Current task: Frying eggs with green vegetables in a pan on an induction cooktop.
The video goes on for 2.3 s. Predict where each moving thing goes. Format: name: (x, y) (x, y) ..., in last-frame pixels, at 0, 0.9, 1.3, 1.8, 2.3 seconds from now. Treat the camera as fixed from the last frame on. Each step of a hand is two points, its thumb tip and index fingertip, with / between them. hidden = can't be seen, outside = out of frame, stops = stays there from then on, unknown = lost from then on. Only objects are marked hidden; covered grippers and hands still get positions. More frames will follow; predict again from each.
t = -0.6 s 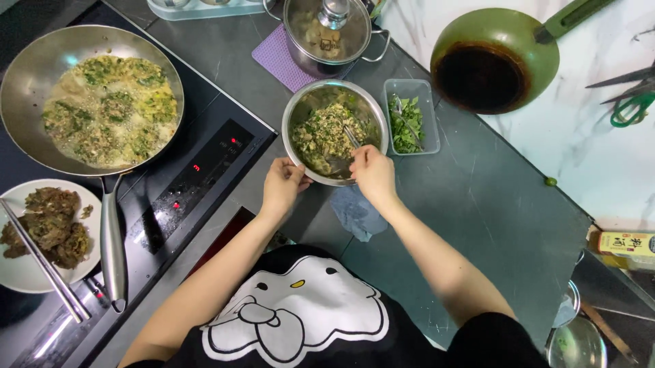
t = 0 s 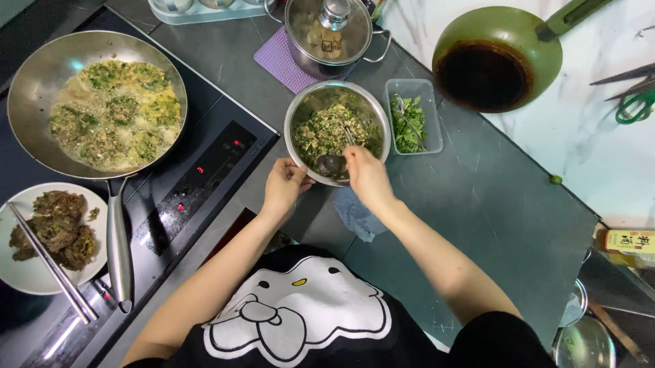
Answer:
metal spoon: (332, 164) (345, 154) (330, 164) (338, 169) (340, 165)
right hand: (353, 152)/(350, 151) (354, 150)/(355, 144) (348, 153)/(346, 152) (353, 167)/(346, 157) (362, 150)/(357, 154)

